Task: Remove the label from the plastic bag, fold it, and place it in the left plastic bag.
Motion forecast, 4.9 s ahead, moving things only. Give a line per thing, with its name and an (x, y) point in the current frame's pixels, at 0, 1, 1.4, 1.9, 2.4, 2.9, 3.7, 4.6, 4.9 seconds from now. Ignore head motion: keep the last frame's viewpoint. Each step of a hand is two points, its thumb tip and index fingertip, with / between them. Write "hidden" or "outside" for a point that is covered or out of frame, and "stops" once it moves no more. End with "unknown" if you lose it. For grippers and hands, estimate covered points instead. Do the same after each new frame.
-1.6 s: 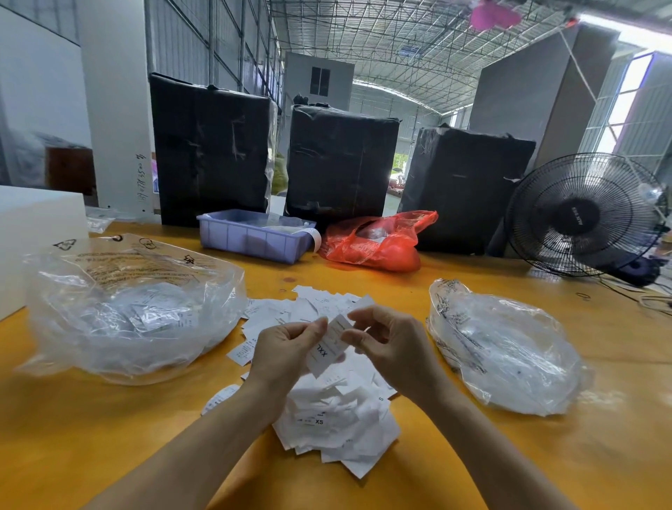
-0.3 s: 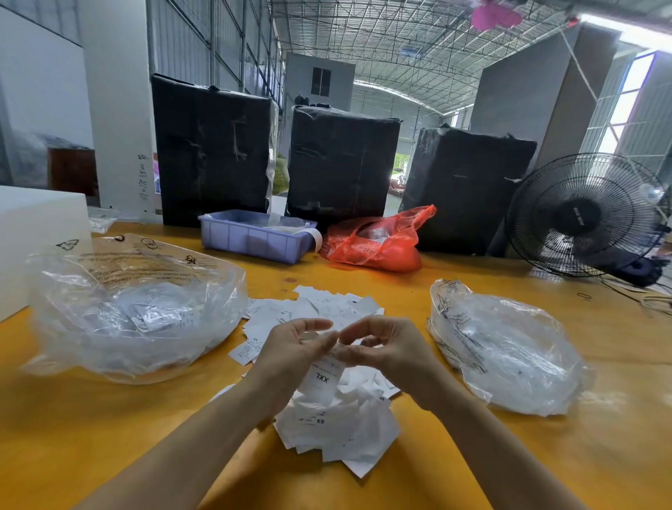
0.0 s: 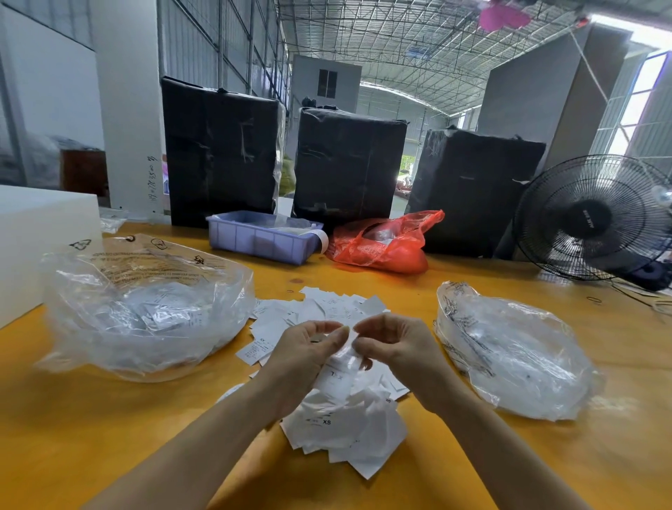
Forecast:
small clear plastic sleeve: hidden hidden hidden hidden (372, 334) (353, 337) (346, 338) (306, 331) (309, 331)

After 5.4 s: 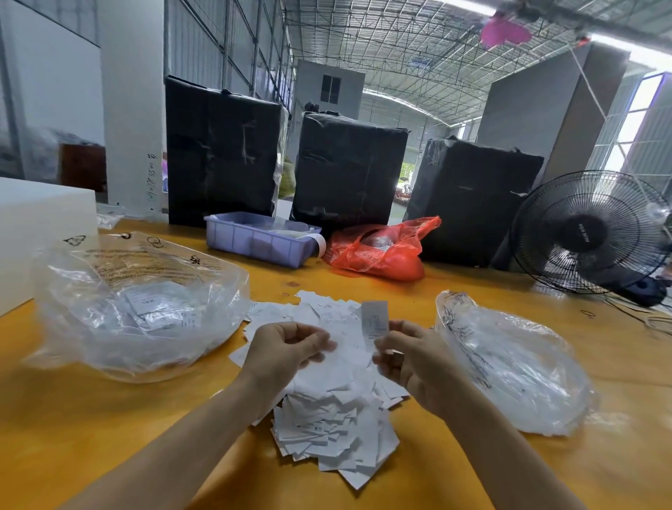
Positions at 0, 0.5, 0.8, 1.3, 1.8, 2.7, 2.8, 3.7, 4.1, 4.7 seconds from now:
white printed size label: (375, 320) (372, 317) (373, 315) (369, 319) (364, 322) (337, 339) (327, 347) (329, 355) (341, 356) (135, 278)
small clear plastic sleeve: (331, 352) (347, 358) (350, 354) (347, 350) (347, 349) hidden hidden hidden hidden hidden
left hand: (326, 334)/(327, 337) (346, 344)/(348, 349) (346, 344)/(350, 350) (342, 341)/(345, 345) (342, 341)/(345, 344) (335, 338)/(336, 338) (331, 329)/(335, 334) (342, 338)/(347, 347) (343, 341)/(347, 353) (150, 279)/(150, 275)
right hand: (373, 343)/(372, 328) (370, 317)/(375, 312) (366, 323)/(367, 313) (365, 325)/(372, 320) (363, 329)/(368, 329) (353, 340)/(351, 310) (349, 344)/(343, 319) (338, 345)/(336, 330) (359, 335)/(354, 337) (499, 369)/(511, 372)

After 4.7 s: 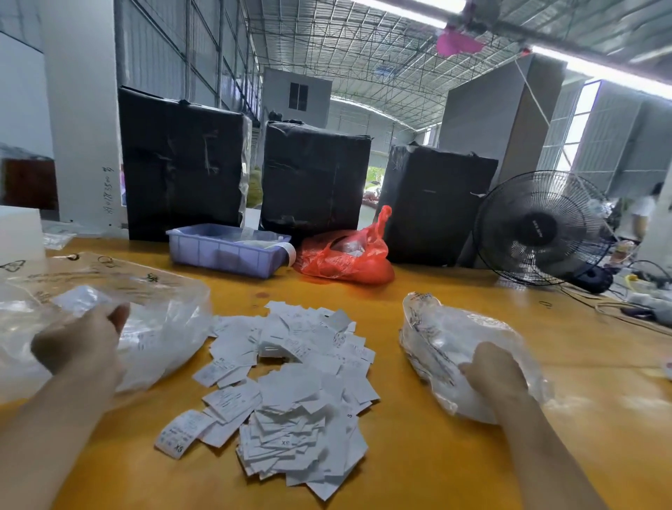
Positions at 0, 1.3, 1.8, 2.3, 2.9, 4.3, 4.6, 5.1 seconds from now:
small clear plastic sleeve: hidden (317, 364) (306, 365) (297, 354) (274, 347) (303, 367) (302, 369) (299, 371)
left hand: (102, 301)/(102, 297) (322, 340)/(323, 366) (299, 362)/(299, 360) (297, 348)/(294, 347) (276, 343)/(265, 334) (308, 370)/(298, 351) stops
right hand: (464, 364)/(474, 367) (319, 339)/(318, 334) (310, 368)/(307, 361) (320, 337)/(318, 351) (331, 347)/(322, 354) (317, 345)/(318, 336) (317, 346)/(317, 338) (317, 354)/(314, 344)

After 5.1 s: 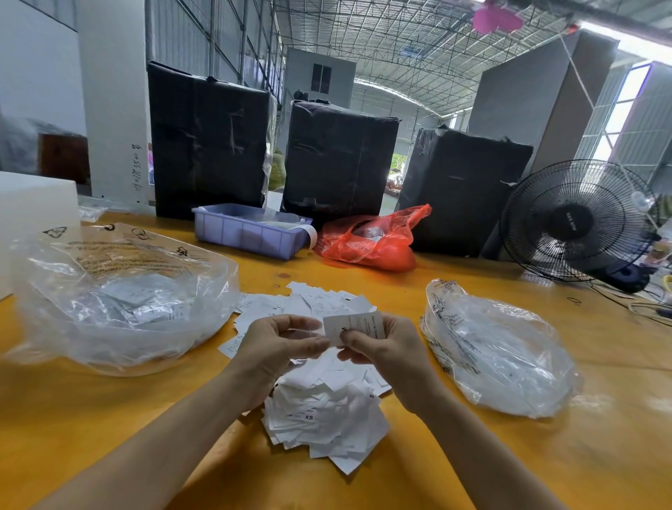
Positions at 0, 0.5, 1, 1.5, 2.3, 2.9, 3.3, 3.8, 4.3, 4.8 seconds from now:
white M size label: (353, 328) (355, 322) (348, 327) (365, 315) (348, 334) (349, 346) (346, 351) (335, 329) (308, 365) (316, 358)
left hand: (331, 349)/(322, 329) (334, 351)/(325, 331) (329, 346)/(322, 328) (323, 337)/(316, 324) (327, 344)/(317, 326) (315, 327)/(322, 325) (323, 335)/(328, 331) (318, 324)/(317, 325) (324, 329)/(324, 329) (321, 320)/(319, 320)
right hand: (342, 334)/(339, 324) (346, 325)/(347, 321) (337, 333)/(341, 331) (351, 321)/(353, 312) (337, 336)/(343, 342) (329, 357)/(336, 352) (327, 365)/(337, 350) (335, 331)/(339, 313) (310, 347)/(307, 324) (325, 345)/(323, 328)

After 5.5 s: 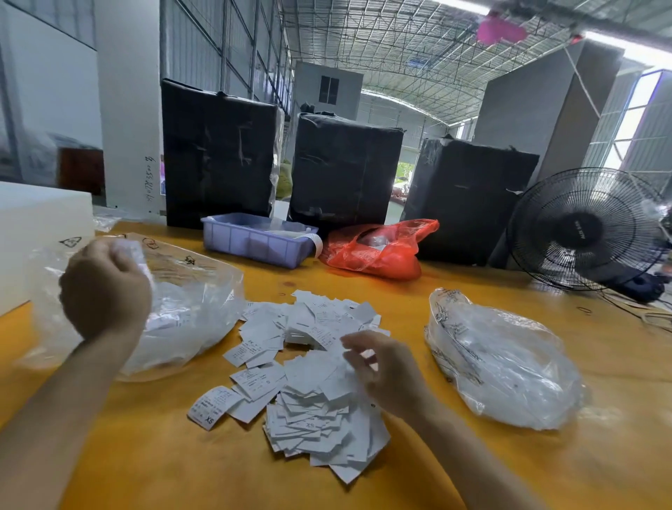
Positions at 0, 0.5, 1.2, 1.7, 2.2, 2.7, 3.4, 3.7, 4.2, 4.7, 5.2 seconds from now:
white M size label: (132, 259) (163, 317) stops
white L size label: hidden (328, 352) (324, 353) (333, 373) (333, 379) (333, 378) (331, 381) (330, 383) (329, 386) (334, 376) (356, 323)
small clear plastic sleeve: hidden hidden hidden hidden hidden (509, 318) (343, 349) (284, 338) (302, 339) (309, 338) (316, 344)
left hand: (113, 248)/(113, 252) (235, 289)/(226, 265) (316, 344)/(321, 353) (328, 356)/(332, 350) (328, 357)/(331, 348) (328, 353)/(330, 344) (347, 350)/(341, 343) (292, 318)/(284, 322) (309, 342)/(296, 320) (315, 331)/(307, 325) (317, 346)/(312, 331)
right hand: (346, 350)/(338, 333) (333, 351)/(341, 374) (489, 360)/(497, 365) (502, 332)/(502, 330) (493, 352)/(500, 351) (508, 311)/(506, 312) (338, 331)/(342, 340) (308, 389)/(314, 348) (310, 414)/(323, 344) (322, 378)/(335, 345) (364, 322)/(362, 322)

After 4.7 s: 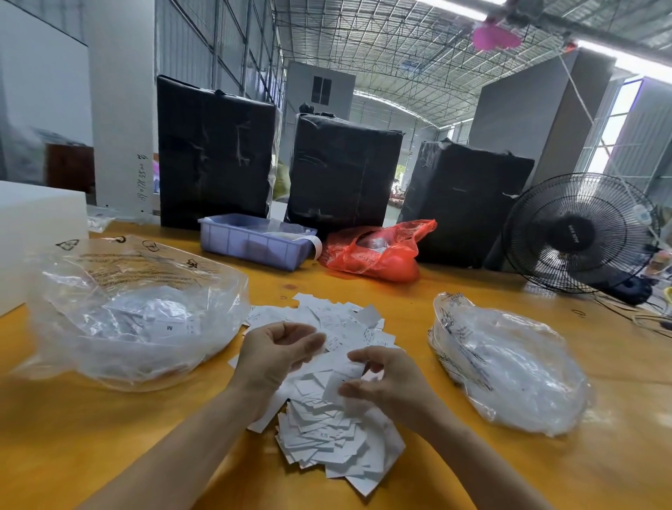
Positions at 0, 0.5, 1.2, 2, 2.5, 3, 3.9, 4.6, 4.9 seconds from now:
white L size label: (344, 383) (368, 329) (358, 338) (358, 339) (359, 335) (349, 354) (366, 337) (363, 342) (353, 355)
small clear plastic sleeve: (320, 345) (327, 350) (328, 353) (327, 353) (328, 352) (331, 354) (338, 356) (336, 357) hidden
left hand: (327, 338)/(318, 331) (328, 353)/(322, 338) (334, 352)/(325, 338) (332, 353)/(322, 338) (333, 351)/(323, 338) (331, 354)/(322, 339) (339, 356)/(331, 340) (338, 354)/(330, 341) (333, 351)/(326, 341)
right hand: (333, 385)/(344, 351) (376, 328)/(373, 328) (362, 341)/(368, 340) (360, 341)/(366, 341) (362, 339)/(370, 339) (354, 357)/(359, 355) (364, 336)/(369, 338) (361, 338)/(367, 342) (356, 359)/(360, 359)

